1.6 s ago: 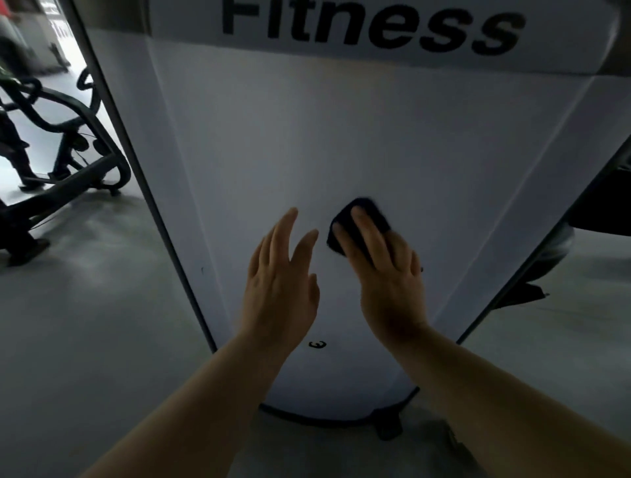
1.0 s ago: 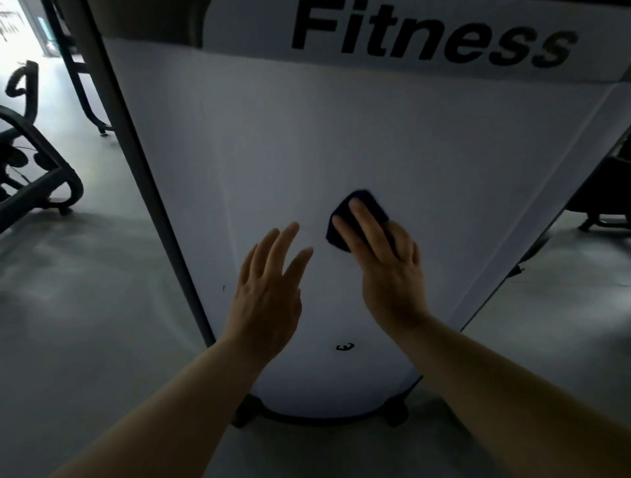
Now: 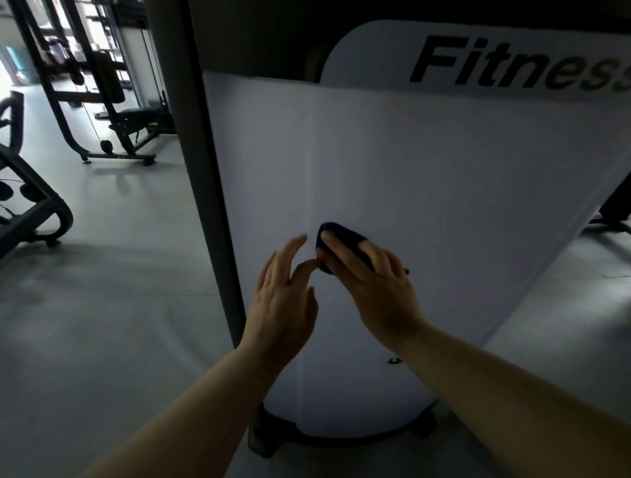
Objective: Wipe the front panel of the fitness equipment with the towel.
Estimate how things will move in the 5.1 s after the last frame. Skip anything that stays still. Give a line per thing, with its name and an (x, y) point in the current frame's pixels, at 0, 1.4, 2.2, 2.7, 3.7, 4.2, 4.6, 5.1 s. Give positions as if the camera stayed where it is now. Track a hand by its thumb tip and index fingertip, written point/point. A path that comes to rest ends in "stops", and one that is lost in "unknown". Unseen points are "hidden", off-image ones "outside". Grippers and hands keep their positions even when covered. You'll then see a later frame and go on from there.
dark blue towel: (343, 246) (277, 209) (275, 228) (320, 263) (396, 221) (419, 261) (442, 259) (481, 264)
left hand: (309, 291)/(318, 261) (248, 284)/(236, 253) (249, 281)/(238, 250) (275, 290)/(262, 248) (346, 283)/(329, 232) (372, 293)/(360, 239) (399, 296)/(390, 241) (433, 303)/(432, 252)
right hand: (358, 277)/(328, 241) (272, 234)/(247, 201) (268, 252)/(247, 224) (317, 275)/(293, 259) (399, 245)/(377, 218) (424, 276)/(396, 255) (445, 275)/(422, 254) (483, 279)/(467, 259)

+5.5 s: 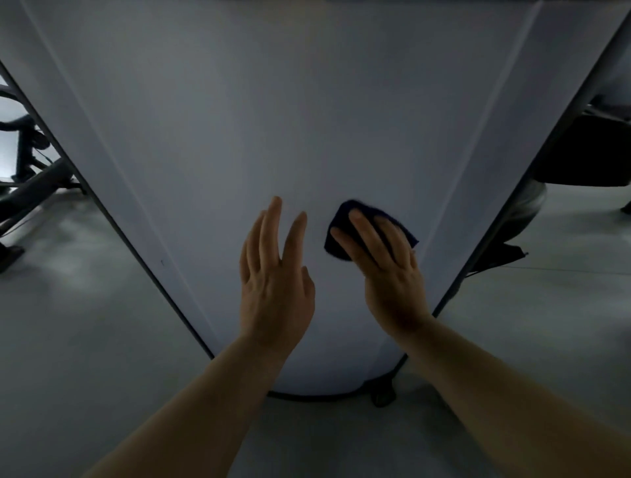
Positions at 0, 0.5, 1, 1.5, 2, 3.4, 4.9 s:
dark blue towel: (367, 231) (403, 202) (444, 209) (447, 232) (459, 250) (480, 240) (438, 249)
left hand: (298, 269)/(295, 214) (333, 269)/(351, 221) (358, 269)/(380, 230) (397, 281)/(415, 236) (438, 282)/(445, 243) (461, 256)/(483, 239) (429, 264)/(442, 248)
right hand: (372, 251)/(349, 223) (399, 234)/(404, 193) (421, 241)/(450, 196) (432, 263)/(450, 222) (447, 276)/(464, 236) (482, 281)/(490, 247) (433, 293)/(454, 267)

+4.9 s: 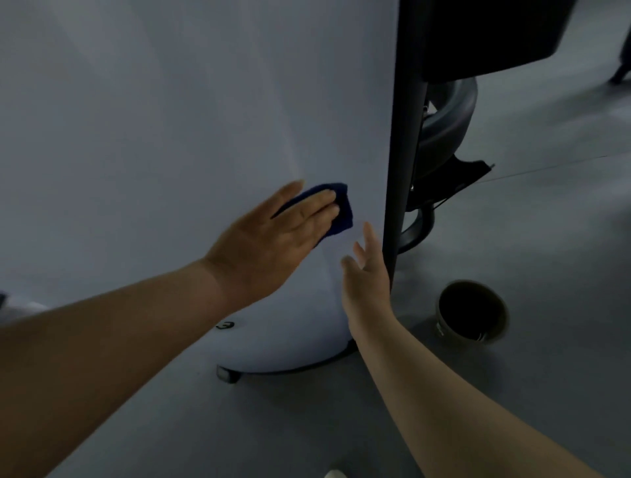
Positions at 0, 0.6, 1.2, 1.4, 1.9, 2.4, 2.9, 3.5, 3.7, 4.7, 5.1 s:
dark blue towel: (319, 211) (272, 230) (247, 238) (224, 210) (165, 209) (138, 255) (107, 273) (71, 266) (102, 290) (80, 283) (79, 300)
left hand: (306, 235)/(329, 207) (244, 243)/(280, 219) (217, 253)/(252, 230) (194, 226)/(231, 202) (137, 230)/(179, 201) (107, 275)/(156, 248) (72, 281)/(122, 262) (53, 284)/(82, 262) (77, 294)/(113, 281) (68, 295)/(86, 276) (88, 324)/(59, 291)
right hand: (346, 258)/(367, 220) (317, 268)/(338, 228) (299, 267)/(312, 220) (287, 270)/(307, 218) (243, 276)/(276, 228) (199, 286)/(231, 239) (178, 304)/(198, 256) (163, 311)/(177, 264) (152, 320)/(160, 272) (123, 317)/(116, 268) (125, 319)/(99, 271)

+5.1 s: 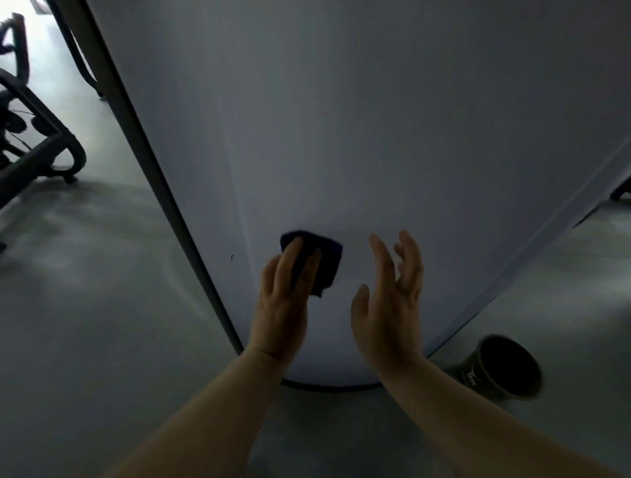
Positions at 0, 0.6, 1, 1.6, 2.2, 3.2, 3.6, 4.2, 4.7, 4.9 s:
dark blue towel: (312, 261) (302, 243) (349, 238) (296, 253) (278, 263) (256, 279) (253, 283) (249, 284) (246, 277) (247, 285)
left hand: (300, 285)/(310, 249) (300, 270)/(300, 235) (334, 257)/(356, 235) (287, 278)/(296, 240) (281, 289)/(268, 248) (260, 306)/(245, 269) (259, 303)/(245, 267) (260, 299)/(242, 266) (247, 303)/(231, 263) (249, 304)/(235, 266)
right hand: (367, 288)/(374, 240) (351, 274)/(344, 235) (373, 277)/(385, 240) (339, 284)/(325, 246) (310, 284)/(293, 249) (274, 284)/(267, 278) (271, 291)/(261, 276) (269, 290)/(257, 264) (287, 301)/(273, 264) (284, 305)/(274, 271)

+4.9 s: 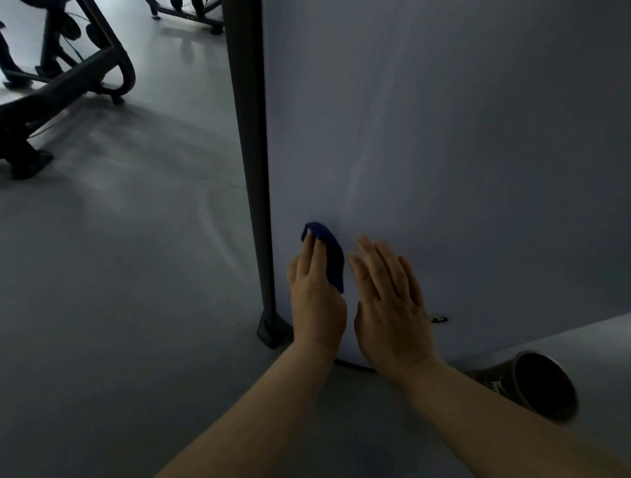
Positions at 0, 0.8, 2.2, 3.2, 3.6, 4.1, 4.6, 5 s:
dark blue towel: (324, 255) (332, 250) (286, 211) (302, 234) (336, 261) (355, 285) (389, 254) (400, 257)
left hand: (322, 278)/(314, 231) (330, 269)/(317, 225) (284, 231)/(276, 191) (291, 244)/(305, 218) (322, 270)/(338, 241) (353, 279)/(344, 276) (341, 266)/(343, 239) (348, 291)/(343, 240)
right hand: (370, 290)/(364, 247) (370, 281)/(366, 236) (328, 246)/(321, 213) (335, 264)/(350, 246) (343, 278)/(359, 265) (353, 299)/(358, 270) (381, 273)/(380, 247) (391, 271)/(388, 256)

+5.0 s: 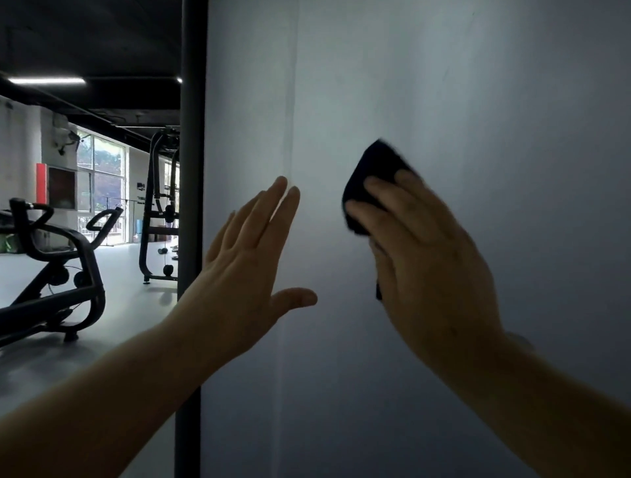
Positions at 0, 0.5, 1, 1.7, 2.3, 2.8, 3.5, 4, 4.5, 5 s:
dark blue towel: (379, 193) (378, 254) (445, 192) (364, 206) (360, 218) (446, 72) (509, 144) (524, 208) (564, 118) (539, 140)
left hand: (322, 296)/(295, 185) (349, 309)/(317, 195) (383, 304)/(323, 176) (370, 304)/(300, 202) (368, 305)/(298, 208) (403, 245)/(345, 140) (477, 244)/(453, 108) (472, 273)/(474, 149) (497, 263)/(460, 154) (517, 257)/(467, 138)
right hand: (379, 241)/(364, 203) (406, 277)/(371, 255) (451, 239)/(426, 203) (373, 232)/(351, 211) (385, 239)/(355, 217) (457, 122)/(424, 78) (515, 206)/(494, 158) (550, 265)/(520, 214) (557, 177)/(543, 120) (537, 203)/(520, 144)

